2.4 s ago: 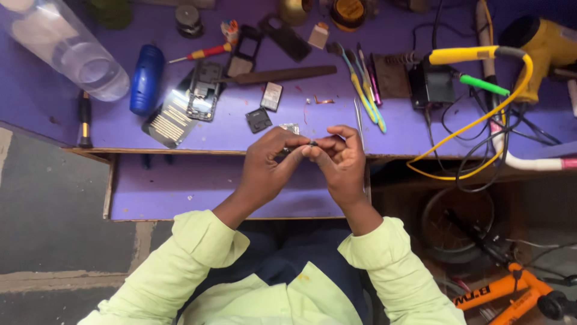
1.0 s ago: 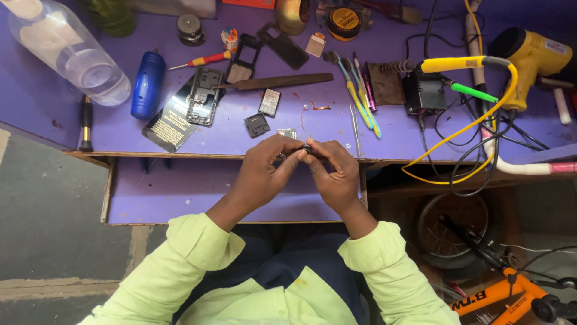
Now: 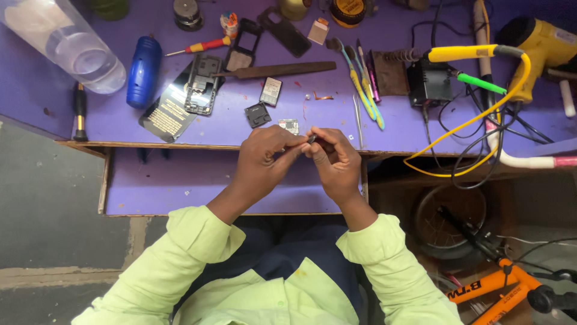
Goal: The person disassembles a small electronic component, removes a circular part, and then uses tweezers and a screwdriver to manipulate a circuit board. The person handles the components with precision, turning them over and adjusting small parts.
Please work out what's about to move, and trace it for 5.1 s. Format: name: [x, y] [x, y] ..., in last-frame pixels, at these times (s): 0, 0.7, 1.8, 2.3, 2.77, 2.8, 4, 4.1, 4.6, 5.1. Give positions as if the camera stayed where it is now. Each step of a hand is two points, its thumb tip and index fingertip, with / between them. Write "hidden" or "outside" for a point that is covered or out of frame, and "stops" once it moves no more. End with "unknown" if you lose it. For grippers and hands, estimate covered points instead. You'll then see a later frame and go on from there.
small black oval component: [312, 138] [361, 119] [328, 85] [328, 85] [328, 85] [328, 85] hidden hidden hidden hidden
small phone circuit board: [288, 127] [288, 127] [288, 127] [288, 127] [288, 127] [288, 127] [317, 158] [316, 157] [314, 155] [312, 152]
left hand: [305, 149]/[303, 142] [270, 118]/[258, 104] [264, 133]/[255, 108] [267, 129]/[258, 111] [291, 166]/[285, 120] [291, 165]/[285, 119] [311, 187]/[303, 148] [311, 189]/[303, 153] [314, 176]/[305, 151] [310, 175]/[305, 147]
right hand: [312, 147]/[314, 131] [346, 111]/[349, 101] [326, 154]/[330, 153] [328, 153]/[332, 151] [326, 155]/[331, 152] [325, 156]/[330, 152] [320, 158]/[324, 149] [321, 158]/[324, 149] [323, 158]/[327, 152] [343, 158]/[331, 150]

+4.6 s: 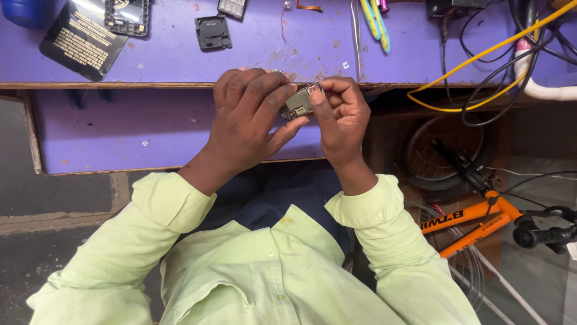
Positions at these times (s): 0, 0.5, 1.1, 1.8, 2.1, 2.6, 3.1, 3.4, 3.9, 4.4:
small phone circuit board: [301, 102] [302, 99] [292, 96] [288, 98] [288, 98] [292, 100] [293, 91] [297, 89] [300, 93] [296, 95]
left hand: [303, 121]/[291, 87] [299, 120]/[291, 81] [290, 115]/[281, 82] [294, 122]/[280, 83] [293, 122]/[280, 81] [294, 127]/[285, 82] [288, 118]/[268, 70] [285, 116]/[274, 68] [286, 118]/[278, 76] [281, 121]/[274, 79]
right hand: [315, 96]/[321, 86] [343, 96]/[327, 83] [304, 106]/[308, 104] [328, 110]/[335, 101] [312, 122]/[334, 97] [328, 108]/[330, 92] [327, 106]/[329, 94] [327, 105]/[331, 91] [313, 111]/[341, 70] [312, 120]/[331, 74]

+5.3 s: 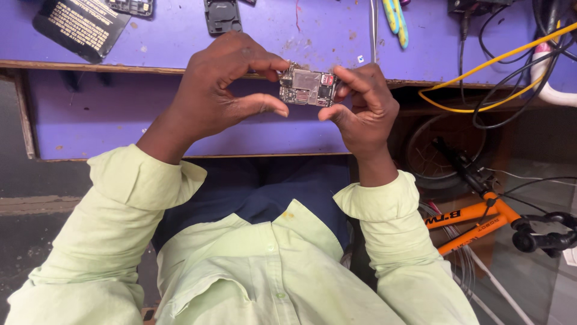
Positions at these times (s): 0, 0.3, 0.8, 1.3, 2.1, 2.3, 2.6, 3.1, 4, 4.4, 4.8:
small phone circuit board: [307, 87] [307, 88] [307, 92] [309, 97] [313, 100] [313, 99] [313, 100] [311, 98] [240, 101] [257, 128] [260, 122]
curved metal tweezers: hidden hidden hidden hidden hidden hidden hidden hidden [325, 97] [322, 92] [324, 145]
left hand: [285, 116]/[284, 65] [285, 114]/[282, 67] [288, 118]/[282, 69] [292, 97]/[278, 93] [292, 99]/[277, 99] [292, 99]/[275, 100] [291, 101]/[276, 99] [290, 103]/[277, 98] [204, 110]/[242, 73] [222, 130]/[269, 99] [225, 114]/[284, 99]
right hand: [319, 118]/[339, 70] [320, 120]/[338, 71] [322, 123]/[337, 74] [333, 97]/[333, 107] [355, 92]/[336, 110] [355, 94]/[333, 110] [354, 98]/[333, 108] [344, 104]/[332, 100] [322, 102]/[335, 93] [328, 99]/[327, 93] [321, 139]/[329, 128]

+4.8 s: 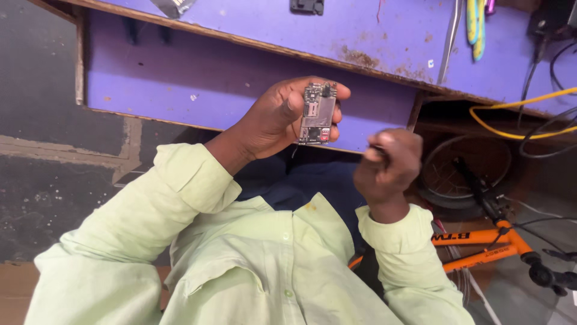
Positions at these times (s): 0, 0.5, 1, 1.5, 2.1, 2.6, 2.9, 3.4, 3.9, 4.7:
small phone circuit board: [317, 114] [326, 118] [326, 112] [327, 116] [331, 127] [328, 121] [330, 127] [326, 121] [328, 127] [325, 113]
curved metal tweezers: [375, 147] [344, 140] [344, 131] [343, 129] [353, 123] [344, 135] [341, 133] [352, 135] [349, 142] [348, 133]
left hand: [290, 100]/[342, 93] [308, 111]/[341, 97] [313, 109]/[335, 90] [319, 114]/[337, 92] [325, 128]/[340, 107] [319, 115]/[338, 96] [324, 127]/[343, 103] [315, 113]/[337, 97] [320, 123]/[338, 104] [324, 120]/[332, 86]
right hand: [371, 141]/[384, 131] [338, 135]/[349, 132] [346, 129]/[349, 122] [345, 131]/[347, 122] [357, 126]/[361, 119] [338, 136]/[348, 122] [344, 130]/[349, 126] [345, 135]/[355, 122] [350, 136]/[357, 133] [341, 137]/[364, 138]

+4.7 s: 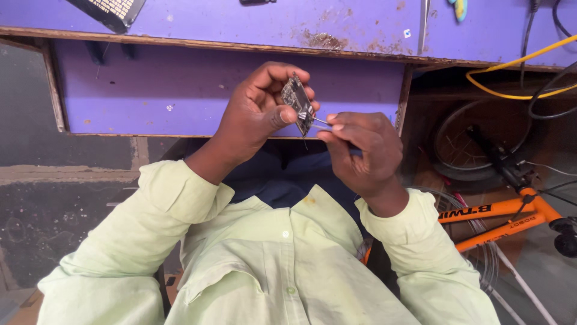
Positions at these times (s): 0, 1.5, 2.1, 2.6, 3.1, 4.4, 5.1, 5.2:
small phone circuit board: [298, 105] [291, 109] [290, 97] [287, 87] [294, 91] [299, 98] [304, 103] [305, 104]
curved metal tweezers: [325, 123] [349, 127] [347, 117] [346, 117] [335, 115] [334, 118] [336, 105] [339, 102]
left hand: [295, 113]/[302, 75] [279, 105]/[298, 81] [283, 104]/[296, 61] [274, 91]/[301, 70] [286, 101]/[308, 75] [287, 99]/[312, 86] [290, 106]/[317, 93] [292, 107]/[316, 99]
right hand: [319, 128]/[340, 126] [327, 128]/[349, 112] [334, 123]/[350, 103] [337, 120]/[348, 107] [324, 119]/[335, 104] [321, 125]/[333, 108] [335, 110]/[346, 104] [338, 108]/[350, 101]

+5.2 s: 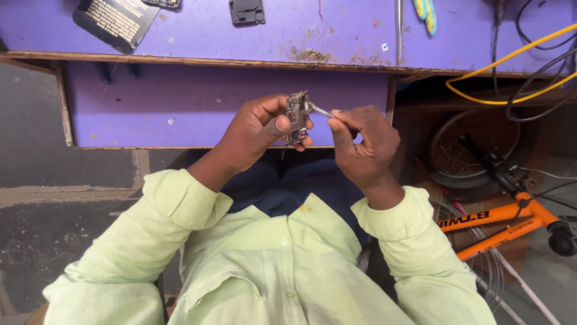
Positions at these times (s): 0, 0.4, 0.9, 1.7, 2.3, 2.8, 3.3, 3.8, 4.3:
small phone circuit board: [298, 117] [297, 119] [274, 98] [278, 101] [281, 104] [284, 107] [280, 106] [282, 113] [285, 113]
curved metal tweezers: [328, 115] [358, 97] [340, 101] [335, 111] [345, 119] [391, 64] [370, 46] stops
left hand: [284, 119]/[308, 112] [281, 120]/[310, 112] [253, 100]/[288, 85] [254, 97]/[295, 88] [255, 98]/[299, 92] [266, 106]/[300, 86] [259, 99]/[299, 88] [265, 112]/[302, 90] [275, 115]/[307, 95]
right hand: [327, 120]/[338, 113] [353, 103]/[362, 98] [335, 105]/[340, 94] [327, 113]/[335, 104] [348, 107]/[356, 113] [391, 80]/[402, 60] [381, 87]/[417, 60] [406, 99]/[411, 88] [398, 93]/[401, 89]

